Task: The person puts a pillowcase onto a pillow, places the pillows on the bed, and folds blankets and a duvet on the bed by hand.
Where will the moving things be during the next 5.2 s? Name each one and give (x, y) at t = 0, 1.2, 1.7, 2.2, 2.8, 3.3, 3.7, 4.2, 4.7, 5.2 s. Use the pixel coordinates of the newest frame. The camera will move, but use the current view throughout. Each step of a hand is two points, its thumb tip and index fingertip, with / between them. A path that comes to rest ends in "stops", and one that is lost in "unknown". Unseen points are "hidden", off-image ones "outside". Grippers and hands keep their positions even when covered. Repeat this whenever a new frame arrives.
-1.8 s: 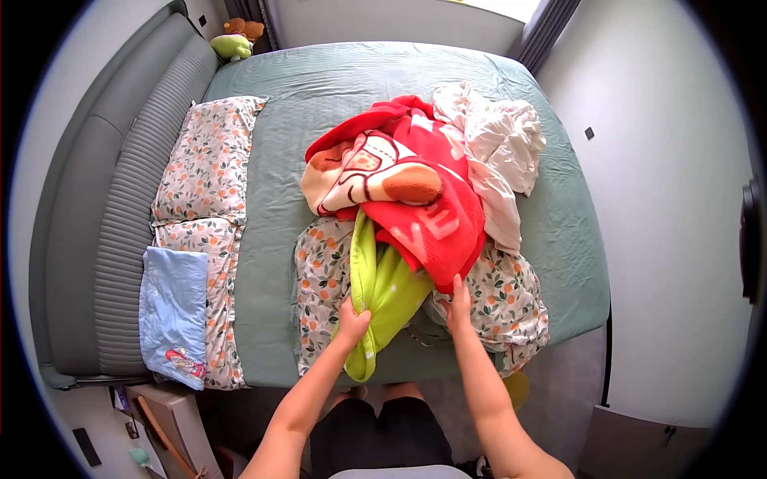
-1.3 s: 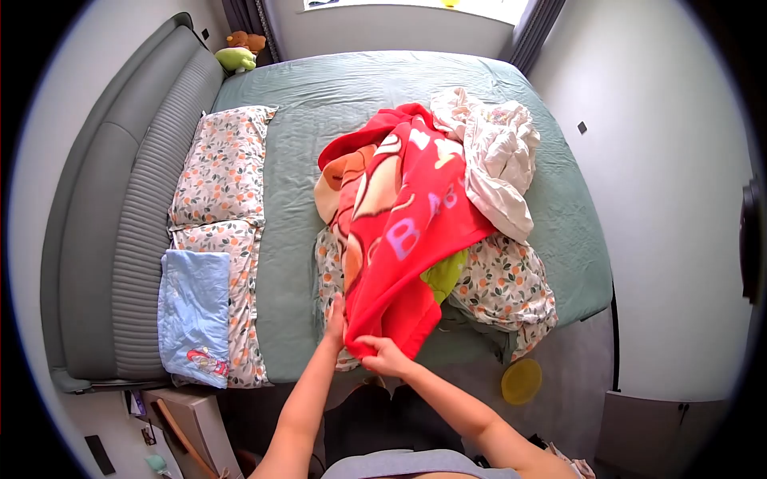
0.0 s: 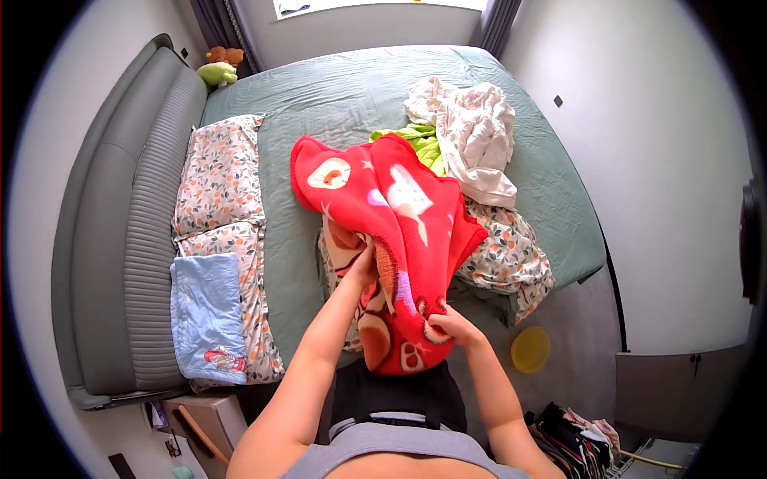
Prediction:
red patterned fleece blanket: (386, 234) (357, 252) (342, 258) (406, 232) (417, 178) (404, 204) (414, 84) (392, 254) (391, 238) (415, 224)
left hand: (370, 237)/(390, 242) (278, 262)/(287, 245) (239, 293)/(245, 280) (370, 212)/(371, 200) (363, 255)/(321, 247) (354, 260)/(332, 248) (289, 171)/(266, 163) (373, 336)/(364, 329) (391, 271)/(390, 262) (407, 202)/(392, 188)
right hand: (429, 319)/(421, 308) (388, 306)/(389, 320) (383, 317)/(376, 306) (496, 214)/(494, 207) (509, 210)/(507, 198) (464, 198)/(453, 196) (517, 85)/(516, 68) (515, 315)/(511, 306) (479, 227)/(488, 223) (476, 182)/(473, 184)

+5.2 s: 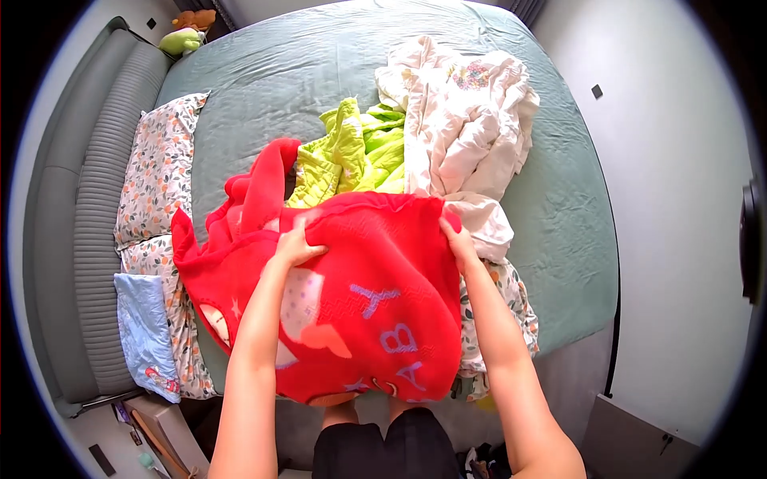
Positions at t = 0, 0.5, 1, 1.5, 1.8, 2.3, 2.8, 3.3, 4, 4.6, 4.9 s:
red patterned fleece blanket: (330, 287) (398, 274) (356, 282) (310, 295) (311, 287) (298, 284) (344, 281) (350, 293) (221, 331) (242, 316) (249, 310)
left hand: (324, 250)/(309, 222) (405, 268)/(404, 244) (295, 240)/(276, 236) (246, 312)/(245, 311) (239, 311)/(239, 314) (205, 276)/(205, 255) (354, 345)/(341, 320) (288, 288)/(276, 266) (151, 374)/(152, 369) (185, 285)/(185, 284) (174, 276)/(189, 283)
right hand: (443, 225)/(441, 221) (588, 237)/(592, 225) (424, 236)/(434, 212) (322, 316)/(318, 290) (329, 353)/(332, 327) (509, 237)/(520, 219) (344, 299)/(362, 260) (404, 354)/(398, 328) (188, 368)/(193, 350) (261, 292)/(270, 281) (283, 218)/(293, 202)

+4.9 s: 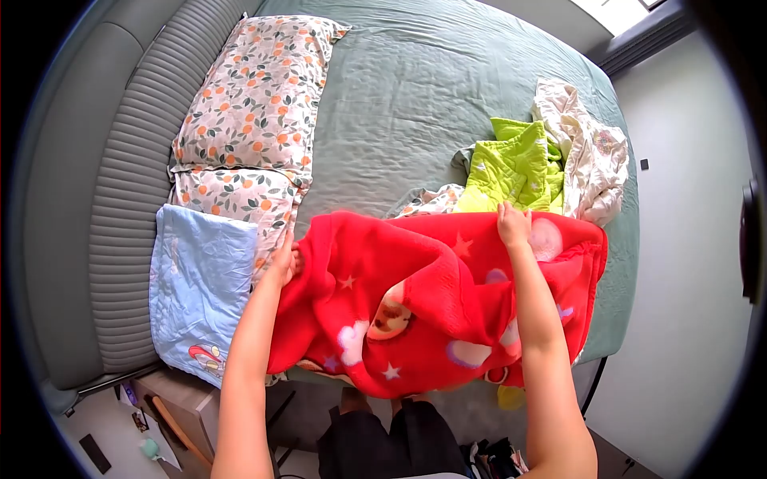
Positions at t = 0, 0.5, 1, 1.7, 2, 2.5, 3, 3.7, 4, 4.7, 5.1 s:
red patterned fleece blanket: (431, 297) (438, 299) (430, 285) (431, 285) (441, 269) (475, 269) (485, 284) (466, 328) (482, 400) outside (433, 449)
left hand: (295, 232)/(307, 244) (303, 262)/(306, 250) (262, 251)/(250, 239) (304, 237)/(302, 220) (243, 235)/(226, 220) (459, 203)/(457, 182) (490, 237)/(491, 219) (422, 315)/(429, 304) (382, 309)/(410, 285) (145, 437)/(148, 422) (303, 450)/(296, 429)
right hand: (495, 212)/(504, 201) (524, 254)/(524, 244) (492, 253)/(502, 237) (590, 264)/(597, 255) (537, 205)/(557, 194) (510, 304)/(517, 289) (500, 314)/(506, 301) (446, 381)/(433, 368) (511, 443)/(515, 425) (647, 395)/(639, 381) (556, 408)/(547, 396)

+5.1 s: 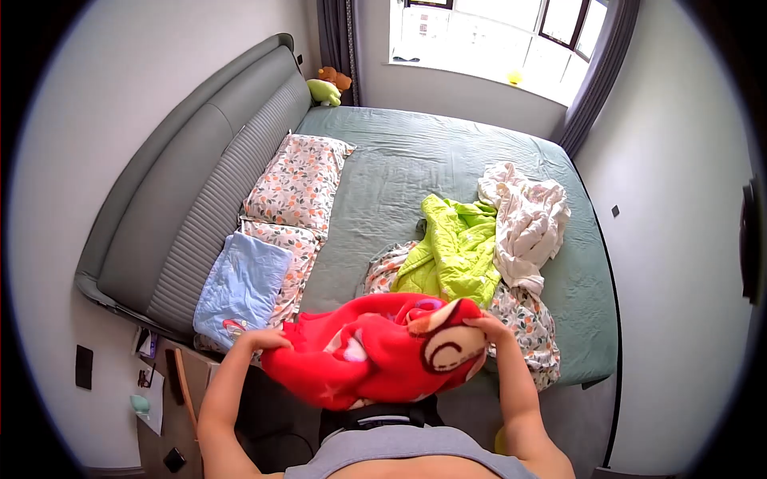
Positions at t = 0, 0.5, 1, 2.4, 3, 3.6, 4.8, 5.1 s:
red patterned fleece blanket: (374, 350) (376, 186) (387, 299) (383, 286) (381, 273) (380, 267) (379, 274) (390, 292)
left hand: (289, 342)/(288, 340) (206, 174)/(211, 165) (287, 344)/(289, 343) (359, 298)/(359, 291) (394, 270)/(393, 251) (405, 238)/(404, 224) (314, 278)/(305, 273) (328, 319)/(310, 321)
right hand: (464, 320)/(458, 316) (537, 175)/(533, 161) (505, 339)/(503, 335) (423, 270)/(424, 260) (413, 285)/(414, 274) (446, 261)/(453, 257) (462, 249)/(467, 241) (466, 287)/(470, 285)

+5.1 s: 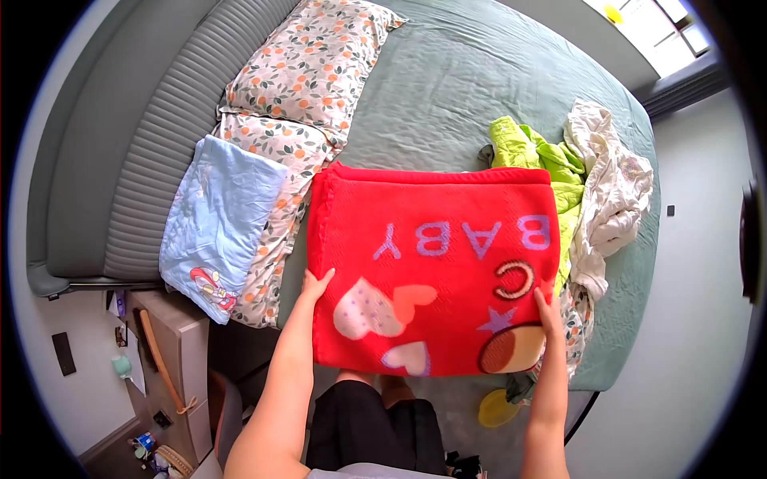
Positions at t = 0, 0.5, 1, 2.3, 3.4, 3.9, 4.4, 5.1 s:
red patterned fleece blanket: (431, 269) (419, 289) (352, 283) (360, 265) (193, 213) stops
lime green quilt: (545, 165) (545, 165) (545, 165) (545, 165) (545, 165) (545, 165) (545, 165) (531, 264)
left hand: (332, 271)/(307, 265) (317, 286)/(301, 273) (315, 314)/(296, 303) (324, 334)/(302, 289) (180, 255)/(169, 230) (220, 263)/(212, 240) (425, 283)/(409, 266) (455, 375)/(461, 355)
right hand: (538, 290)/(541, 284) (482, 345)/(487, 296) (340, 351)/(338, 320) (383, 320)/(390, 305) (187, 281)/(187, 261) (352, 328)/(361, 320) (477, 348)/(485, 341) (521, 323)/(533, 308)

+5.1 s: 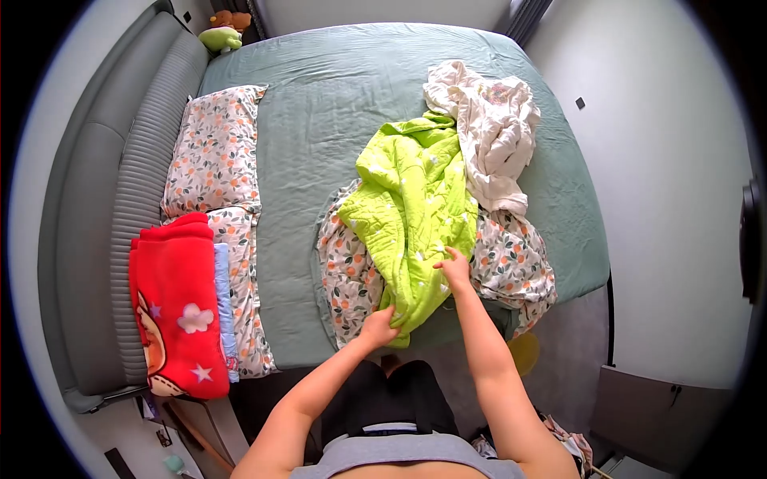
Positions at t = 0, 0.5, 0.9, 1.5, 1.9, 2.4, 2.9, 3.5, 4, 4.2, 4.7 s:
lime green quilt: (415, 216) (363, 240) (307, 228) (343, 217) (341, 222) (341, 217) (413, 256) (418, 247) (443, 250) (441, 251) (412, 265)
left hand: (401, 326)/(398, 310) (275, 278)/(281, 264) (173, 320)/(177, 309) (297, 367)/(302, 359) (245, 353)/(241, 346) (270, 332)/(264, 327) (299, 357)/(293, 355) (375, 225)/(368, 223) (417, 244)/(404, 235) (423, 259)/(412, 237) (355, 310)/(353, 308)
right hand: (440, 264)/(448, 248) (408, 270)/(424, 274) (368, 266)/(372, 264) (341, 276)/(370, 281) (347, 286)/(362, 285) (370, 233)/(379, 239) (504, 293)/(501, 294) (486, 246)/(489, 247) (525, 272)/(527, 273) (513, 275)/(515, 274) (429, 250)/(422, 245)

